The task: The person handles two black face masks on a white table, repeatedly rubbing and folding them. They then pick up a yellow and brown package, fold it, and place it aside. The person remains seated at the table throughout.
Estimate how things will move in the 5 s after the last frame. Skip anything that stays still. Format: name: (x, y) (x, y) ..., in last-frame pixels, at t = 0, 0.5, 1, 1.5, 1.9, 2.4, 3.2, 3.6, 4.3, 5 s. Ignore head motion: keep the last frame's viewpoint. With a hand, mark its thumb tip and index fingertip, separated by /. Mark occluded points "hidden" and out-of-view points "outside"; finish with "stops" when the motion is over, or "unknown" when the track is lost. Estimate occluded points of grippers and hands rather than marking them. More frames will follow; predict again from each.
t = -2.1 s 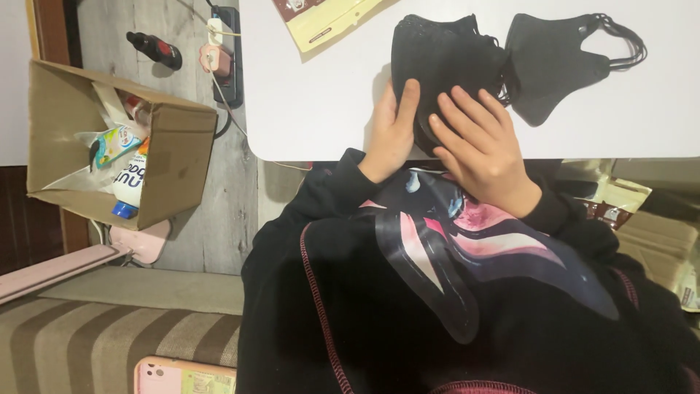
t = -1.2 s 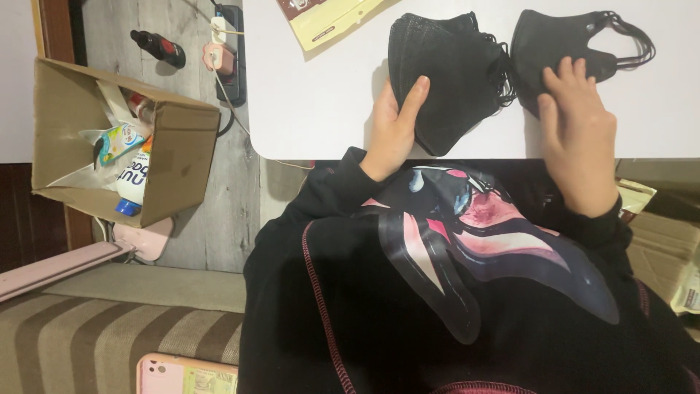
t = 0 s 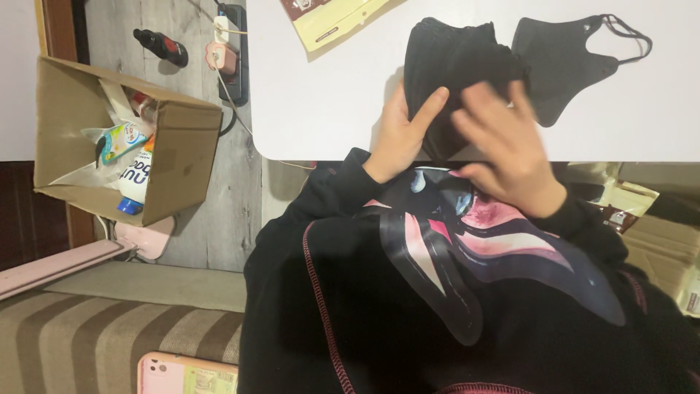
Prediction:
stack of black face masks: (455, 81) (445, 78) (447, 77) (458, 78) (466, 78) (486, 101) (501, 105) (497, 97) (500, 94) (518, 96)
black face mask: (556, 66) (551, 60) (555, 70) (476, 74) hidden hidden hidden hidden hidden hidden
left hand: (439, 91)/(438, 68) (414, 80)/(426, 71) (414, 81)/(424, 66) (427, 89)/(433, 67) (452, 101)/(443, 75) (472, 127)/(482, 84) (437, 125)/(491, 97) (459, 114)/(474, 67) (447, 115)/(469, 75) (492, 130)/(487, 97)
right hand: (463, 167)/(462, 114) (531, 111)/(546, 82) (556, 99)/(564, 89) (447, 144)/(456, 105) (470, 126)/(485, 100) (482, 113)/(535, 62) (523, 122)/(553, 51) (493, 109)/(550, 48) (508, 107)/(533, 62) (544, 73)/(553, 63)

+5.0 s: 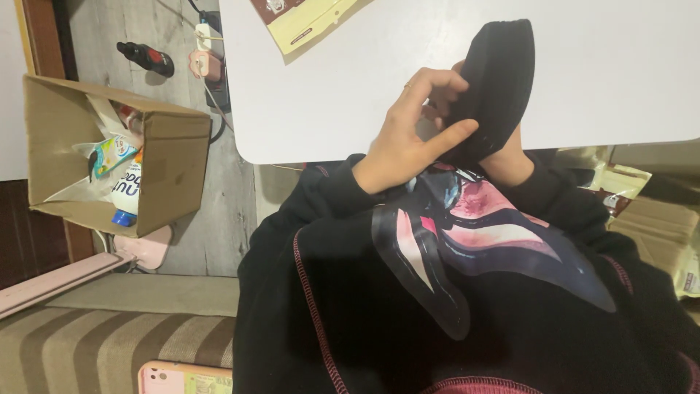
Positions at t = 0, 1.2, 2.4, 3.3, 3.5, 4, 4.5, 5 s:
stack of black face masks: (494, 88) (486, 81) (482, 81) (477, 81) (475, 81) (472, 81) stops
left hand: (471, 123)/(464, 91) (468, 125)/(458, 77) (441, 111)/(461, 76) (439, 113)/(456, 75) (464, 125)/(457, 86) (464, 130)/(452, 89) (452, 119)/(455, 82) (466, 127)/(455, 88)
right hand: (518, 63)/(528, 52) (528, 106)/(532, 100) (521, 117)/(525, 112) (516, 123)/(519, 121) (516, 124)/(518, 122) (512, 125)/(514, 123) (513, 126)/(514, 125) (518, 122)/(518, 123)

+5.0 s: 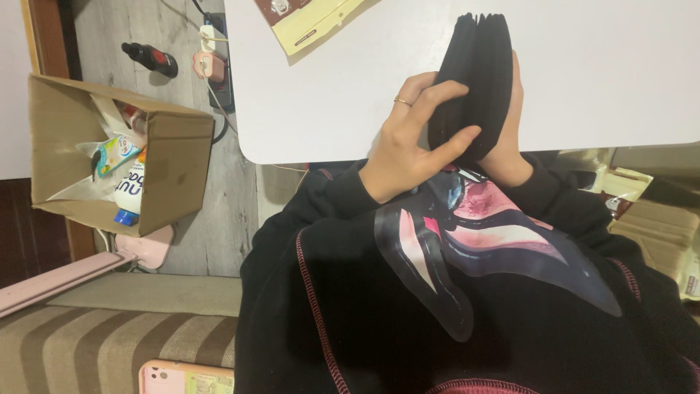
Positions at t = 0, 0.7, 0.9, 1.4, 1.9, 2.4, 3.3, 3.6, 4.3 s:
stack of black face masks: (474, 85) (473, 86) (478, 86) (473, 87) (472, 89) (472, 89) (465, 88) (468, 87) (502, 103)
left hand: (472, 132)/(462, 94) (477, 138)/(466, 99) (461, 125)/(469, 91) (477, 138)/(466, 99) (473, 134)/(467, 98) (458, 124)/(471, 90) (474, 134)/(459, 88) (451, 118)/(472, 82) (459, 127)/(452, 78)
right hand: (522, 128)/(522, 128) (525, 127)/(526, 128) (526, 128)/(526, 129) (482, 64)/(483, 68) (480, 71)/(481, 74) (477, 72)/(481, 73) (468, 78)/(482, 71) (472, 74)/(483, 69) (518, 98)/(554, 94)

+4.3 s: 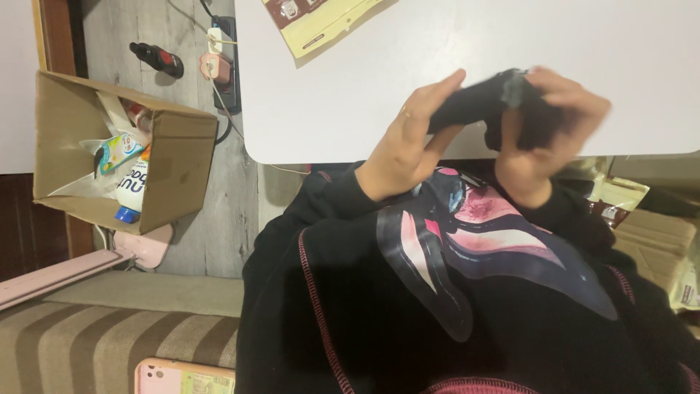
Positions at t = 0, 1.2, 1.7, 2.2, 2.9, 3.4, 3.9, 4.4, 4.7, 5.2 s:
stack of black face masks: (501, 104) (534, 105) (589, 70) (487, 107) (509, 102) (527, 109) (514, 112) (498, 120) (482, 91) (488, 75)
yellow and brown mask pouch: (320, 19) (320, 19) (347, 8) (417, 21) (448, 21) (479, 28) (461, 39) (462, 47) (475, 68) (479, 71)
left hand: (460, 127)/(454, 79) (368, 37)/(378, 26) (331, 18)/(323, 13) (411, 70)/(421, 58) (429, 74)/(458, 56) (487, 96)/(492, 84) (458, 88)/(444, 55) (476, 99)/(456, 65) (483, 117)/(467, 74) (487, 127)/(474, 93)
right hand: (517, 99)/(552, 95) (521, 117)/(543, 79) (593, 90)/(611, 52) (501, 116)/(492, 81) (512, 108)/(527, 79) (524, 101)/(535, 77) (514, 107)/(530, 78) (496, 108)/(510, 75) (514, 96)/(514, 108) (504, 101)/(506, 100)

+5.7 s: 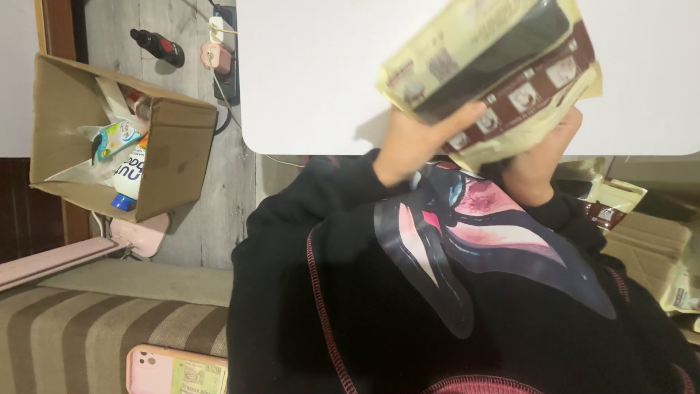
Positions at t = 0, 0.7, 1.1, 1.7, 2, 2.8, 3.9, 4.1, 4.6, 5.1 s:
stack of black face masks: (498, 77) (487, 119) (484, 119) (478, 78) (537, 71) (488, 113) hidden hidden hidden hidden
yellow and brown mask pouch: (494, 74) (498, 119) (500, 121) (512, 61) (542, 71) (490, 120) (500, 106) (530, 92) (511, 123) (509, 139)
left hand: (476, 108)/(465, 68) (460, 135)/(467, 89) (463, 131)/(462, 93) (426, 81)/(440, 56) (424, 95)/(384, 47) (508, 154)/(480, 136) (515, 102)/(508, 105) (517, 60)/outside (485, 92)/(498, 78) (473, 112)/(487, 103)
right hand: (508, 96)/(517, 105) (505, 121)/(512, 107) (503, 121)/(513, 98) (532, 105)/(549, 56) (573, 101)/(568, 100) (552, 144)/(540, 97) (533, 110)/(524, 103) (578, 91)/(562, 112) (563, 99)/(560, 109) (570, 114)/(553, 113)

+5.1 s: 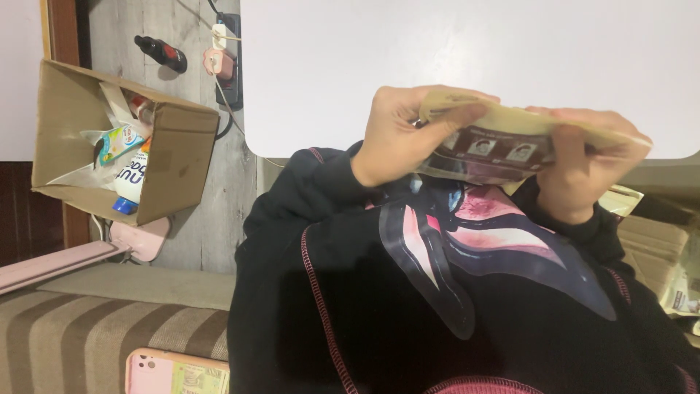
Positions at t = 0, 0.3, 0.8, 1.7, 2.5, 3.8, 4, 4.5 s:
yellow and brown mask pouch: (509, 140) (515, 151) (519, 159) (517, 184) stops
left hand: (473, 113)/(487, 105) (477, 135)/(493, 122) (482, 147)/(498, 128) (488, 182)/(501, 161) stops
right hand: (567, 116)/(550, 116) (578, 127)/(552, 134) (577, 143)/(556, 144) (585, 182)/(528, 166) (547, 175)/(528, 166) stops

